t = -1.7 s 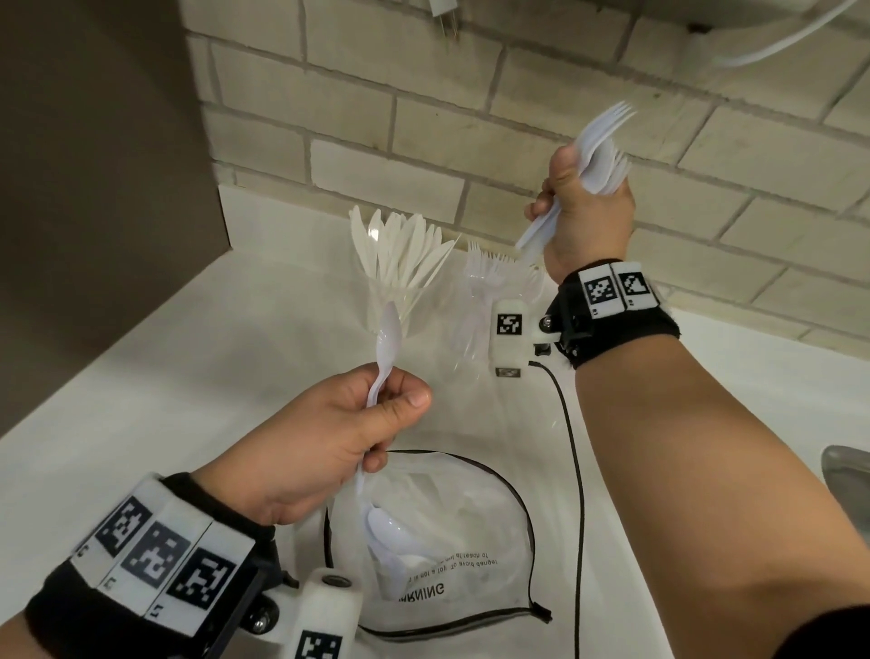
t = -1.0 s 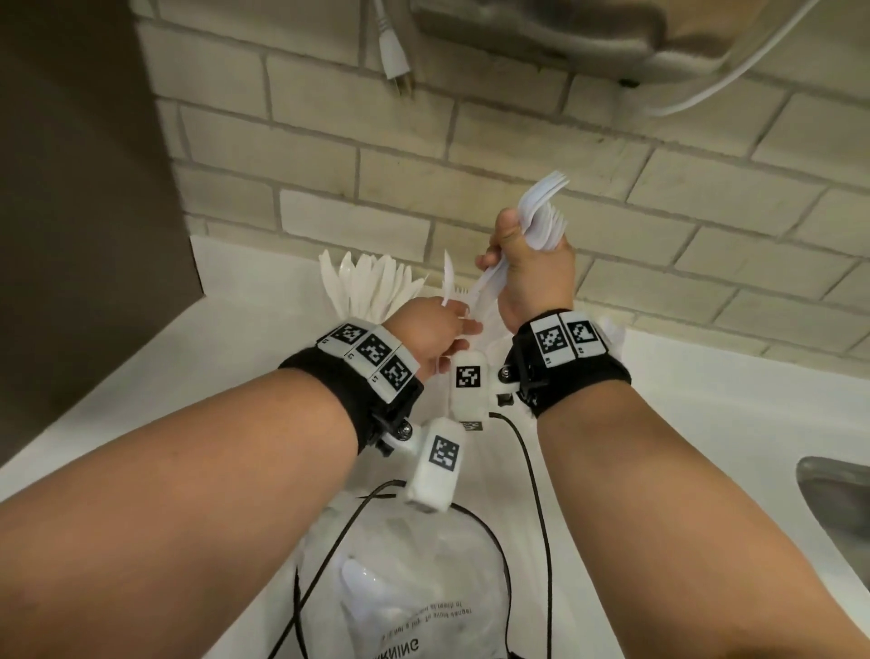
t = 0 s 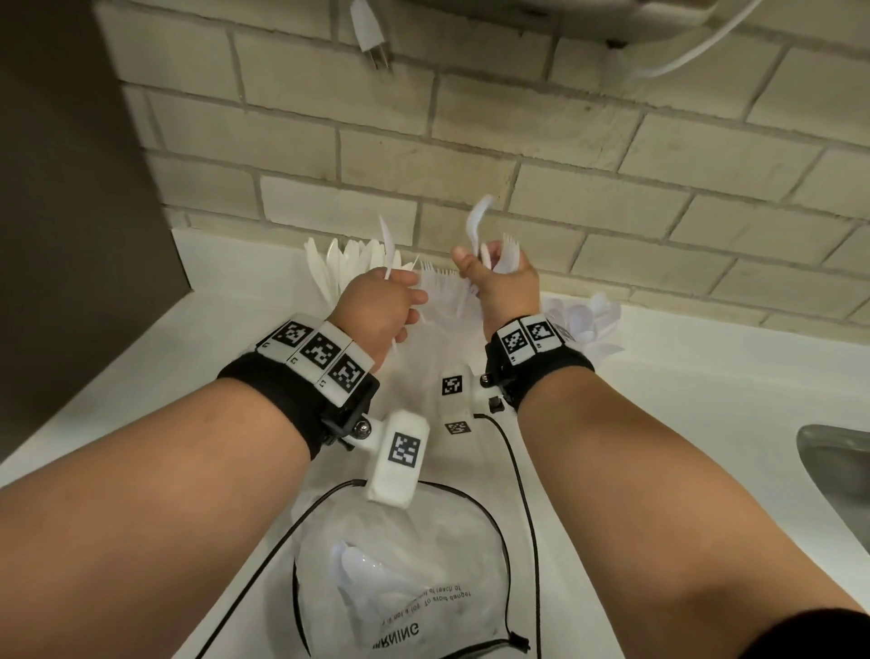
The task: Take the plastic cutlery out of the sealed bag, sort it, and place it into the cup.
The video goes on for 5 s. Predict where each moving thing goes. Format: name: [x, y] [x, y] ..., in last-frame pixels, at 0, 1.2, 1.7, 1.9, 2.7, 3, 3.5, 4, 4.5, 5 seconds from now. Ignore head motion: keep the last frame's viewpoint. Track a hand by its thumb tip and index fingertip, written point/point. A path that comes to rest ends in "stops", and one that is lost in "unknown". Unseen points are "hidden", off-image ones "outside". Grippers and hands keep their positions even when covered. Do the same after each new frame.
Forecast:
clear zip bag with black edge: [405, 573] [405, 573] [405, 573] [405, 573] [405, 573] [405, 573] [417, 576] [409, 562] [381, 586] [377, 601]
single white plastic spoon: [390, 265] [372, 289] [410, 244] [431, 233] [412, 277] [491, 286] hidden hidden hidden hidden
bunch of white plastic forks: [487, 251] [437, 298] [450, 314] stops
left hand: [407, 293]/[419, 280] [390, 319]/[398, 308] [422, 250]/[417, 254] [445, 249]/[418, 220] [430, 284]/[408, 288] [478, 296]/[474, 292] [373, 623]/[395, 568] [363, 621]/[374, 559] outside/[351, 572] outside
right hand: [449, 249]/[476, 253] [462, 275]/[443, 273] [446, 289]/[441, 265] [456, 260]/[459, 222] [467, 273]/[461, 257] [525, 235]/[507, 229] [604, 286]/[586, 273] [424, 434]/[430, 443] outside/[413, 624] outside/[379, 564]

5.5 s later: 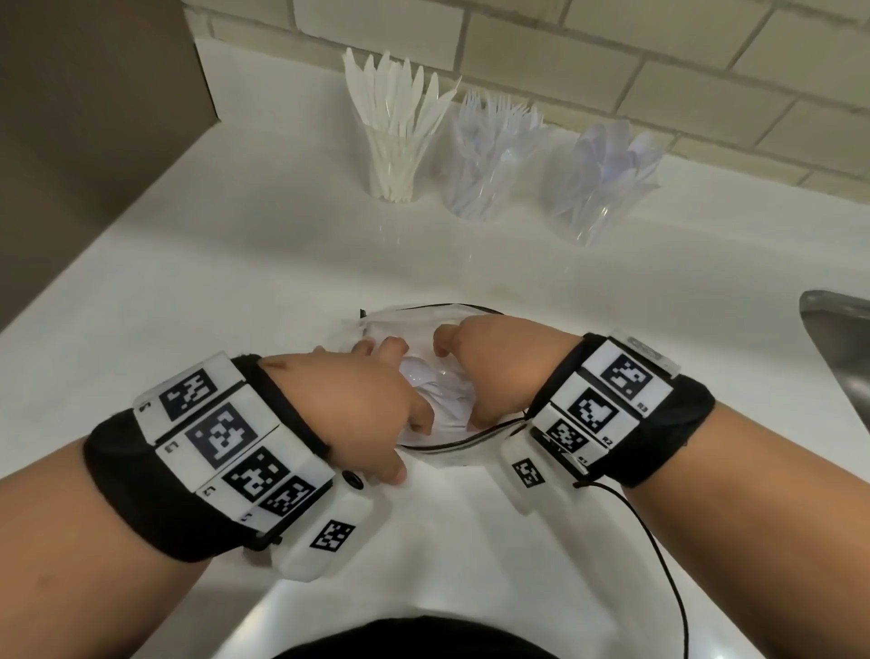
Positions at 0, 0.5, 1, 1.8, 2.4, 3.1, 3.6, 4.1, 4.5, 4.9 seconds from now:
clear zip bag with black edge: [428, 380] [427, 381] [437, 379] [430, 368] [434, 367] [452, 359] [457, 361] [394, 310] stops
bunch of mixed plastic cutlery with spoons: [440, 389] [442, 392] [447, 383] [430, 335] [437, 339] [525, 211] [487, 246] [478, 247] [428, 240] [525, 61]
left hand: [403, 472]/[434, 431] [401, 460]/[434, 447] [410, 401]/[420, 404] [397, 337]/[392, 308] [373, 326]/[408, 327] [410, 397]/[396, 339] [427, 385]/[410, 301] [447, 369]/[424, 311] [489, 109]/[460, 13] [321, 90]/[417, 143]
right hand: [469, 427]/[440, 351] [469, 432]/[432, 358] [459, 407]/[438, 345] [446, 382]/[437, 320] [449, 364]/[456, 346] [475, 237]/[493, 228] [429, 286]/[467, 250] [447, 281]/[444, 278] [377, 285]/[396, 270] [430, 91]/[459, 66]

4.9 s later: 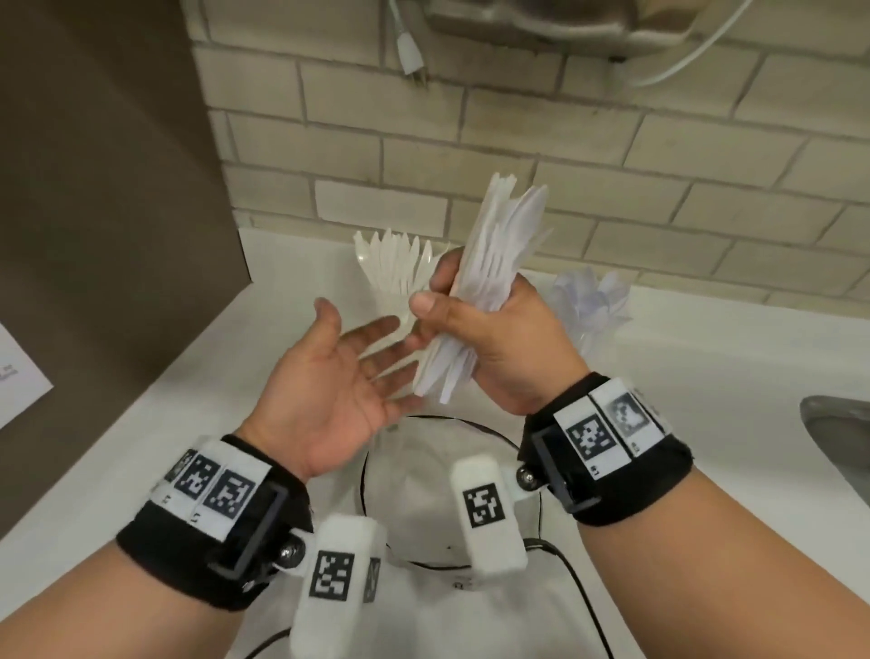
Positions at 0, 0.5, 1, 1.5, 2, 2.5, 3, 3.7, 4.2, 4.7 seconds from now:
bunch of mixed plastic cutlery with spoons: [483, 279] [427, 299] [405, 371] [347, 351] [373, 369] [385, 367] [376, 367] [334, 350] [287, 354] [293, 339]
bunch of white plastic knives: hidden hidden hidden hidden hidden [413, 333] [461, 316] [382, 369] [446, 299] [426, 165]
left hand: [331, 294]/[410, 318] [383, 320]/[435, 308] [464, 395]/[478, 392] [387, 333]/[391, 337] [426, 378]/[408, 352] [434, 349]/[434, 345] [408, 325]/[429, 337] [346, 314]/[363, 338] [277, 304]/[303, 334] [310, 314]/[320, 317]
right hand: [412, 306]/[432, 290] [366, 343]/[383, 328] [370, 462]/[380, 453] [361, 320]/[390, 298] [365, 316]/[401, 341] [418, 288]/[422, 316] [500, 258]/[484, 265] [358, 412]/[376, 398] [427, 291]/[427, 301] [408, 180]/[411, 169]

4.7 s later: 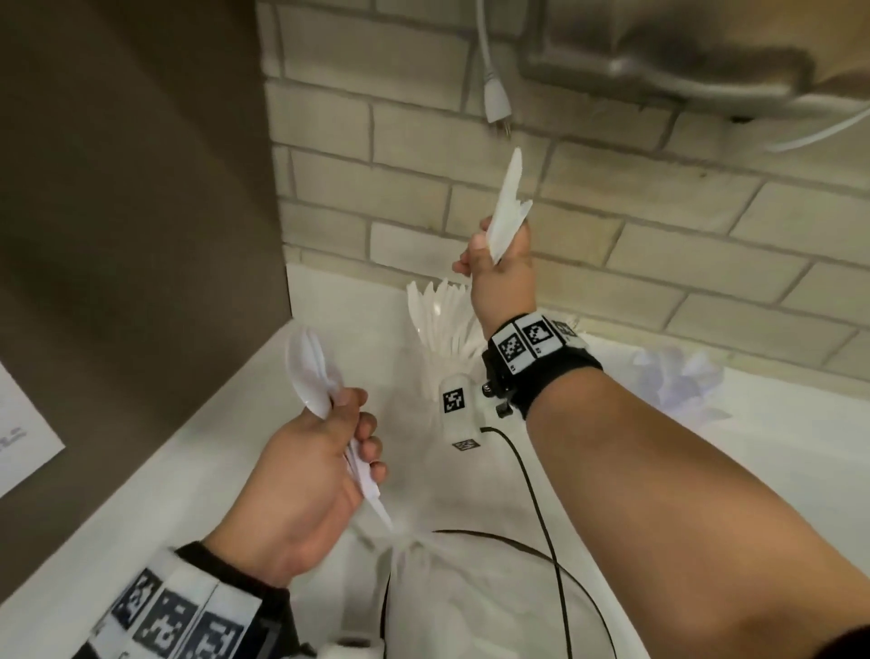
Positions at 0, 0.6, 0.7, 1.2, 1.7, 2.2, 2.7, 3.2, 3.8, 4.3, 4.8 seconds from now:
bunch of mixed plastic cutlery with spoons: [337, 421] [354, 423] [357, 422] [410, 432] [460, 445] [494, 463] [441, 436] [414, 433] [443, 438] [516, 446] [521, 440]
bunch of white plastic knives: [504, 224] [443, 313] [443, 323] hidden hidden hidden hidden hidden hidden hidden hidden
small bunch of white plastic forks: hidden hidden hidden [425, 443] [552, 369] [529, 379] [644, 278] [563, 315] hidden hidden hidden
left hand: [359, 392]/[371, 397] [373, 393]/[386, 400] [375, 393]/[388, 399] [430, 407]/[462, 422] [461, 452]/[487, 467] [485, 471]/[504, 498] [448, 437]/[461, 462] [440, 407]/[448, 439] [474, 424]/[473, 448] [556, 465]/[534, 489] [538, 490]/[506, 451]
right hand: [480, 237]/[485, 225] [451, 298]/[457, 265] [453, 293]/[454, 263] [437, 368]/[436, 403] [495, 368]/[508, 351] [511, 356]/[519, 366] [651, 246]/[644, 233] [540, 317]/[552, 292] [550, 308]/[535, 288] [531, 404]/[517, 407] [529, 427]/[517, 412]

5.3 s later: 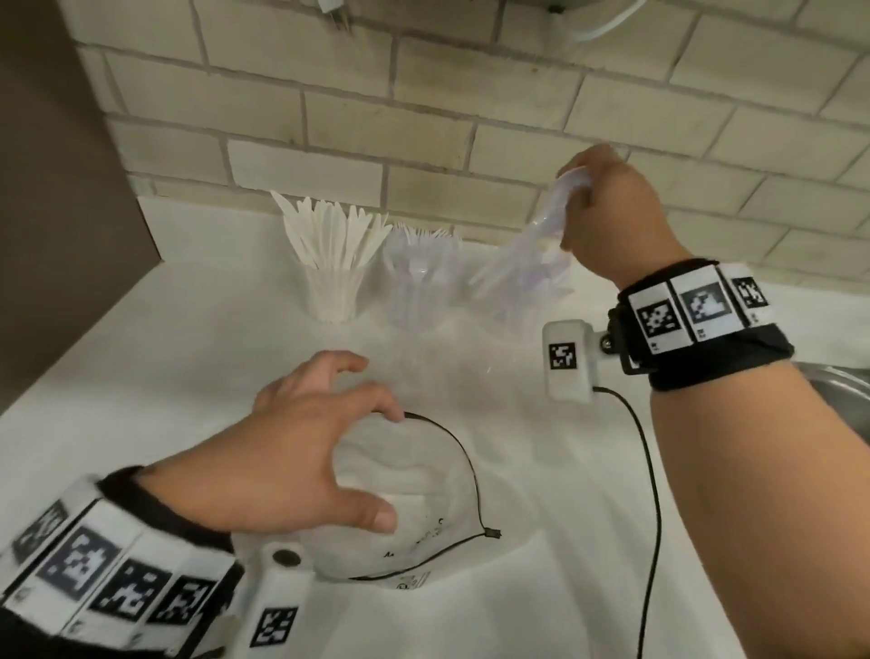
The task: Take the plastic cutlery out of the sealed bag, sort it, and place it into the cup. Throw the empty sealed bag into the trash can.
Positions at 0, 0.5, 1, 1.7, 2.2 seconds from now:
clear zip bag with black edge: [408, 500] [419, 482] [393, 354] [362, 347] [370, 368]
bunch of mixed plastic cutlery with spoons: [537, 234] [519, 273] hidden hidden hidden
left hand: [407, 527]/[416, 411] [372, 525]/[413, 451] [362, 370]/[344, 394] [274, 333]/[295, 350] [332, 420]/[320, 326]
right hand: [589, 189]/[566, 175] [550, 244]/[542, 227] [489, 241]/[497, 235] [408, 350]/[400, 348] [384, 419]/[404, 333]

